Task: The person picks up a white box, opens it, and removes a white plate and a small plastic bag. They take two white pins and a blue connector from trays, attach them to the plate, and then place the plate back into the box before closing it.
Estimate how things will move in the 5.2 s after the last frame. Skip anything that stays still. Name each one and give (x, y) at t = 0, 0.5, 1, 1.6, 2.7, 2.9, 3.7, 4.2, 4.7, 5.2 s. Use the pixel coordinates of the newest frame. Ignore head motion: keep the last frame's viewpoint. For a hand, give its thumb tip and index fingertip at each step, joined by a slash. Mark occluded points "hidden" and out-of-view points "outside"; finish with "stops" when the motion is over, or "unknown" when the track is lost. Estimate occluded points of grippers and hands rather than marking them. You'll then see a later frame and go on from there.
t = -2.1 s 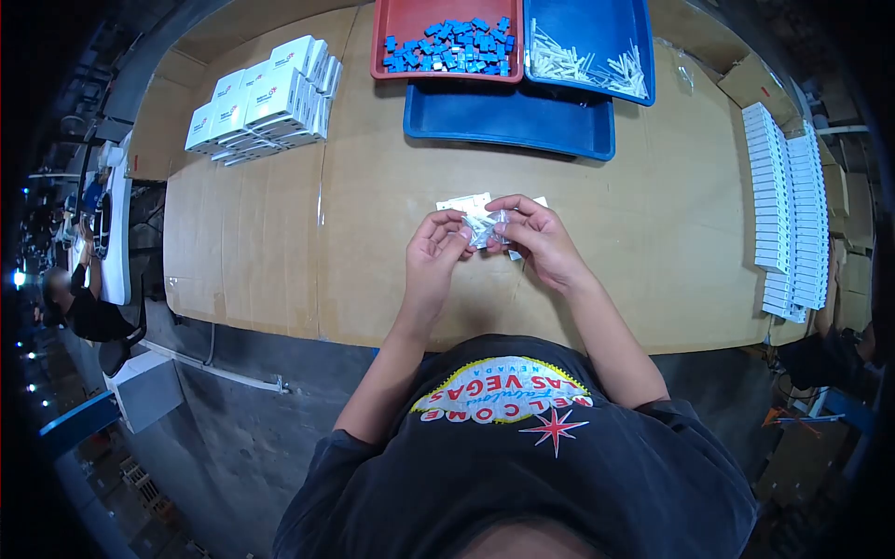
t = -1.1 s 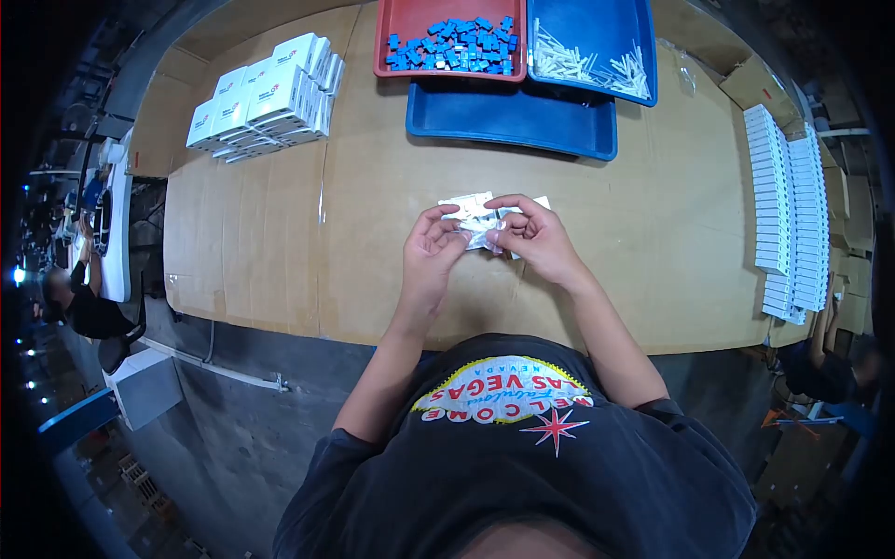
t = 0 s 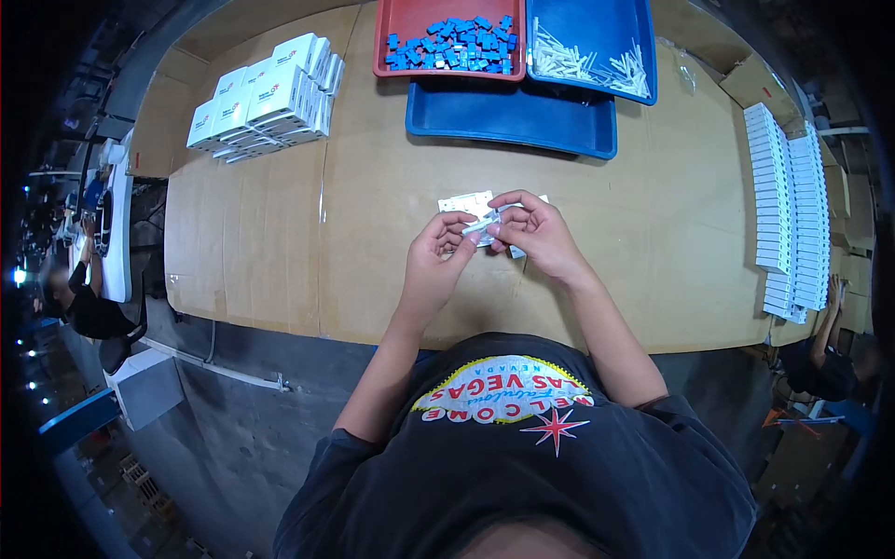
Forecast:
blue connector: hidden hidden hidden hidden hidden hidden hidden hidden outside (575, 9)
left hand: (475, 237)/(474, 224) (465, 236)/(466, 221) (464, 227)/(464, 217) (467, 232)/(466, 217) (460, 246)/(459, 236) (462, 252)/(455, 237) (471, 265)/(449, 231) (475, 266)/(442, 220) stops
right hand: (493, 229)/(491, 209) (495, 237)/(485, 218) (497, 216)/(490, 205) (493, 215)/(488, 208) (489, 233)/(495, 230) (487, 236)/(492, 233) (508, 140)/(499, 131) (497, 26)/(475, 13) (529, 17)/(534, 8) (564, 28)/(599, 9)

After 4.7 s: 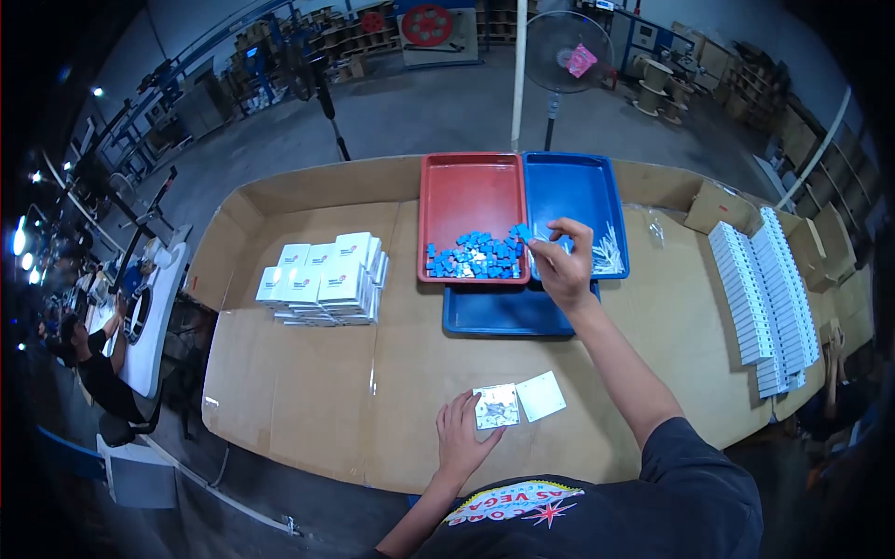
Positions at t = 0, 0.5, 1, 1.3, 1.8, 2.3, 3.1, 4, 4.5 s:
blue connector: (522, 232) (559, 253) (547, 331) (552, 334) (501, 383) (477, 396) (476, 394) (478, 382) (490, 389)
right hand: (532, 248)/(535, 245) (553, 266)/(572, 252) (564, 328)/(551, 321) (569, 332)/(555, 318) (504, 393)/(504, 372) (482, 402)/(479, 390) (486, 406)/(480, 389) (563, 378)/(563, 380) (542, 398)/(555, 366)

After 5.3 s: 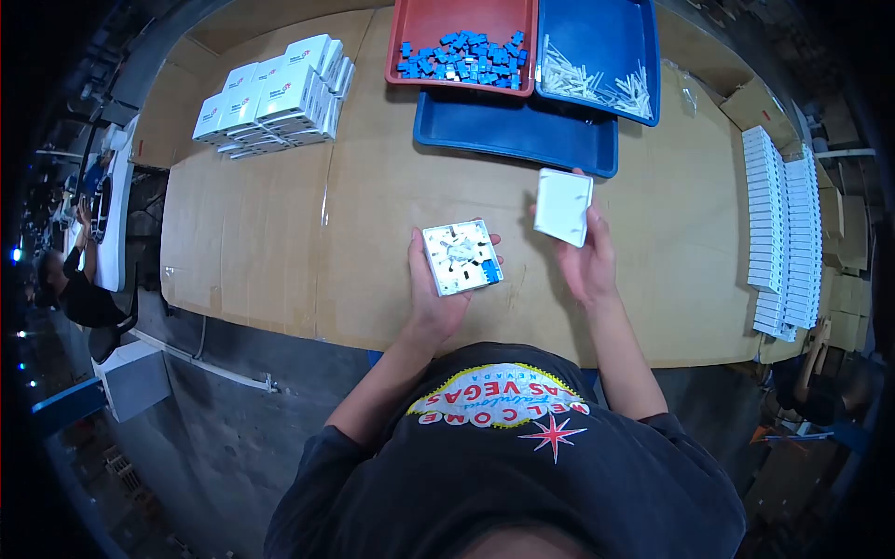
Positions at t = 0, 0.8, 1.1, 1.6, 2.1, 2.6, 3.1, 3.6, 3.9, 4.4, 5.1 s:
small clear plastic bag of parts: (460, 253) (484, 266) (485, 266) (484, 269) (484, 269) (483, 270) (484, 266) (486, 266) (487, 267) (485, 268) hidden
white square box base plate: (461, 257) (487, 269) (489, 268) (489, 271) (489, 271) (489, 272) (490, 268) (493, 268) (493, 269) (493, 271) (474, 277)
white square box lid with logo: (564, 207) (530, 220) (512, 229) (481, 241) (478, 247) (475, 249) (473, 242) (476, 241) (477, 241) (476, 246) (494, 270)
blue connector: (491, 270) (512, 281) (514, 282) (512, 283) (511, 283) (510, 284) (511, 282) (512, 282) (512, 283) (517, 282) hidden
left hand: (415, 231)/(477, 222) (446, 239)/(507, 244) (446, 238)/(508, 242) (447, 241)/(498, 236) (450, 241)/(500, 240) (450, 241)/(499, 240) (456, 238)/(501, 241) (462, 235)/(505, 242) (463, 234)/(505, 243) (456, 231)/(507, 237) (462, 223)/(503, 230)
right hand: (591, 209)/(572, 175) (554, 194)/(512, 186) (522, 209)/(490, 207) (491, 248)/(470, 232) (486, 246)/(466, 241) (479, 250)/(461, 245) (480, 243)/(464, 242) (483, 240)/(464, 241) (483, 240)/(467, 243) (484, 248)/(466, 241) (497, 259)/(476, 222)

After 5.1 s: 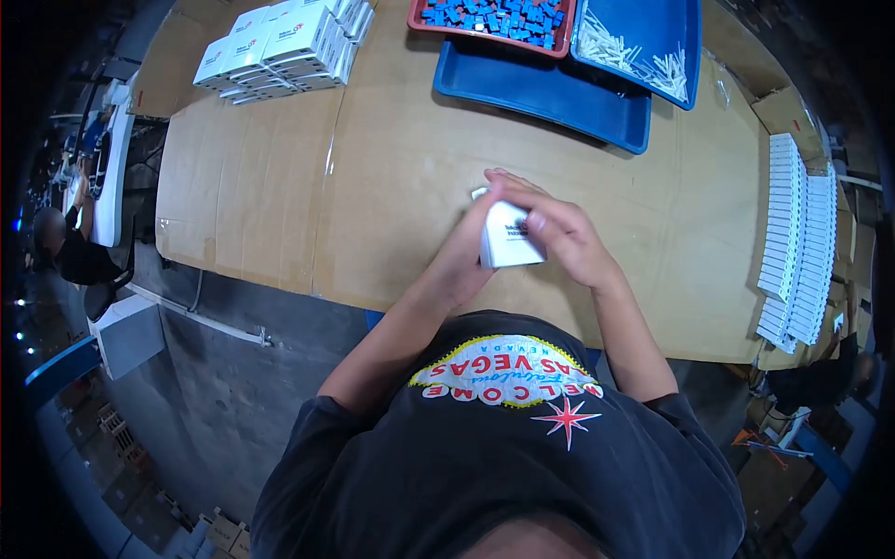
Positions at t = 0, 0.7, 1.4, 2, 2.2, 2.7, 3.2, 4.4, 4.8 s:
white square box base plate: (487, 240) (529, 212) (544, 194) (534, 216) (535, 218) (532, 219) (531, 219) stops
white square box lid with logo: (513, 235) (535, 234) (543, 215) (534, 234) (534, 233) (531, 234) (532, 233) (528, 226) (530, 239)
left hand: (482, 181)/(525, 193) (527, 233)/(526, 202) (511, 209)/(485, 151) (528, 246)/(530, 202) (526, 247)/(529, 204) (523, 247)/(527, 204) (527, 243)/(528, 204) (518, 233)/(513, 204) (519, 231)/(517, 204)
right hand: (519, 224)/(499, 181) (557, 226)/(546, 199) (549, 221)/(568, 171) (548, 248)/(551, 205) (549, 248)/(552, 207) (543, 246)/(547, 208) (545, 244)/(548, 210) (538, 235)/(542, 198) (537, 239)/(540, 208)

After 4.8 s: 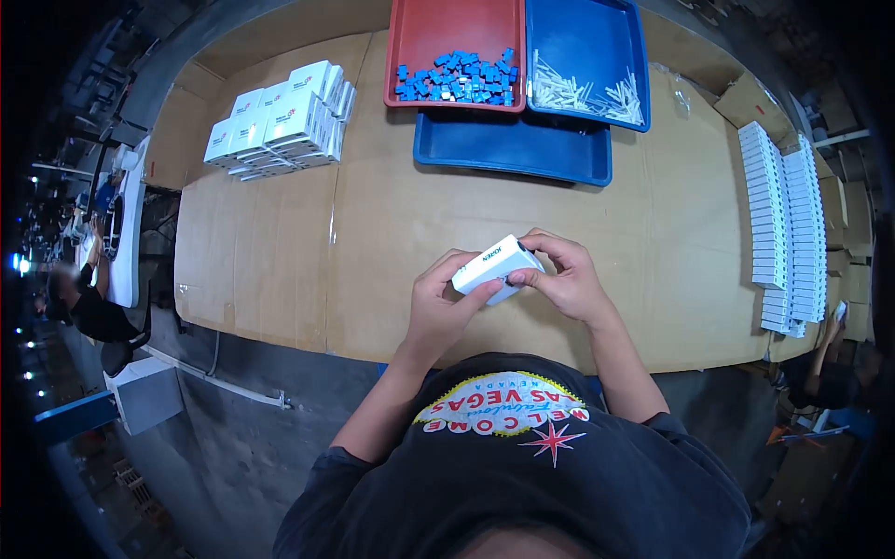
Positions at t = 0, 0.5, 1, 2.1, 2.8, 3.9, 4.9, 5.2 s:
white square box base plate: (495, 263) (479, 222) (565, 214) (766, 291) (766, 294) hidden hidden hidden
white square box lid with logo: (502, 281) (537, 249) (570, 219) (765, 296) (766, 299) hidden hidden hidden
white square box with logo: (309, 77) (309, 77) (309, 77) (309, 77) (309, 77) (309, 77) (333, 62) (338, 47)
left hand: (491, 276)/(489, 253) (463, 249)/(455, 228) (514, 288)/(498, 237) (521, 283)/(524, 255) (527, 282)/(528, 260) (350, 254)/(344, 249) (357, 253)/(348, 248) (358, 252)/(351, 248)
right hand: (511, 281)/(510, 254) (528, 246)/(533, 201) (546, 252)/(588, 185) (752, 281)/(768, 295) (751, 294)/(768, 297) (315, 66)/(336, 72) (327, 53)/(335, 58) (347, 42)/(355, 31)

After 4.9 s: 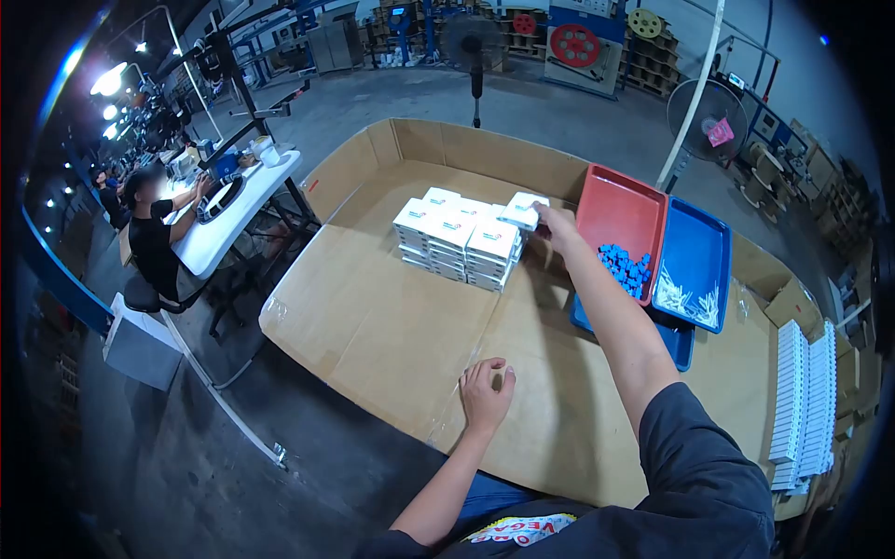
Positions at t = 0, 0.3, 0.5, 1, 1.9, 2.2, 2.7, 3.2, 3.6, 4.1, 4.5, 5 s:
white square box with logo: (526, 210) (559, 207) (589, 273) (586, 466) (603, 505) (593, 492) (598, 462) (595, 435) (587, 431) (590, 435) stops
left hand: (509, 371)/(501, 364) (510, 371)/(502, 365) (508, 369)/(499, 364) (585, 458)/(603, 463) (607, 508)/(615, 498) (592, 493)/(604, 482) (597, 458)/(610, 455) (607, 436)/(604, 414) (603, 435)/(592, 399) (604, 440)/(596, 406) (601, 440)/(593, 405) (617, 466)/(594, 406)
right hand: (533, 202)/(532, 208) (579, 213)/(580, 205) (614, 280)/(616, 258) (610, 474)/(609, 454) (599, 547)/(626, 503) (596, 537)/(611, 492) (609, 499)/(617, 456) (624, 464)/(626, 426) (596, 454)/(603, 425) (600, 456)/(610, 430) (602, 455)/(609, 430) (606, 442)/(593, 428)

